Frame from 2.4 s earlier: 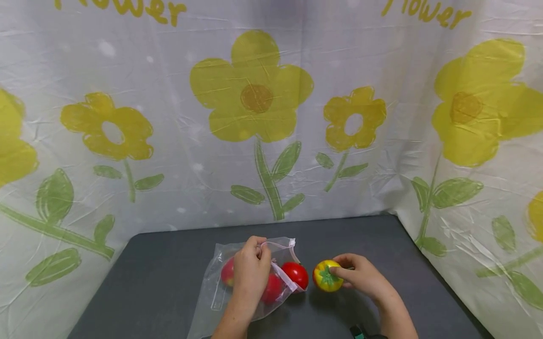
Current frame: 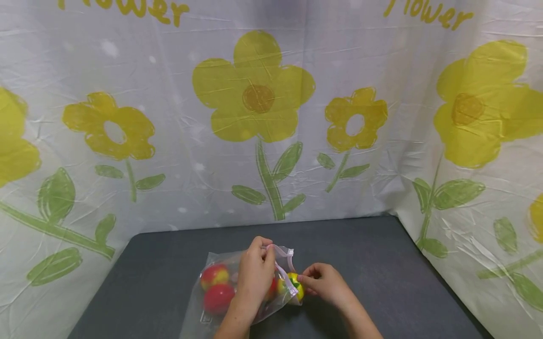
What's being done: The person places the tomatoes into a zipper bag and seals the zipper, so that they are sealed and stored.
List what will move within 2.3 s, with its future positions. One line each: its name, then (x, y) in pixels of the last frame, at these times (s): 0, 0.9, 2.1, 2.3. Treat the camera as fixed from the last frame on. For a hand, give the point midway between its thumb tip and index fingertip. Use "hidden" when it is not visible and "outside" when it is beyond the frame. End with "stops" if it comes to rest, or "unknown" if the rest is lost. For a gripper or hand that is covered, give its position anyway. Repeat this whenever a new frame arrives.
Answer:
clear plastic zipper bag: (232, 292) (236, 293) (254, 294) hidden
yellow-red tomato with green stem: (292, 287) (278, 283) hidden hidden
left hand: (269, 245) (268, 245) (283, 246) unknown
right hand: (295, 278) (292, 292) (289, 317) unknown

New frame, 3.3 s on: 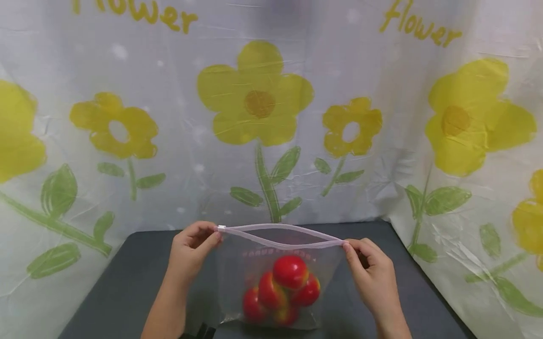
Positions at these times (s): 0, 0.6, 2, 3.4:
clear plastic zipper bag: (276, 278) (250, 285) (248, 279) hidden
left hand: (215, 233) (209, 246) (193, 249) unknown
right hand: (336, 246) (260, 242) (283, 240) unknown

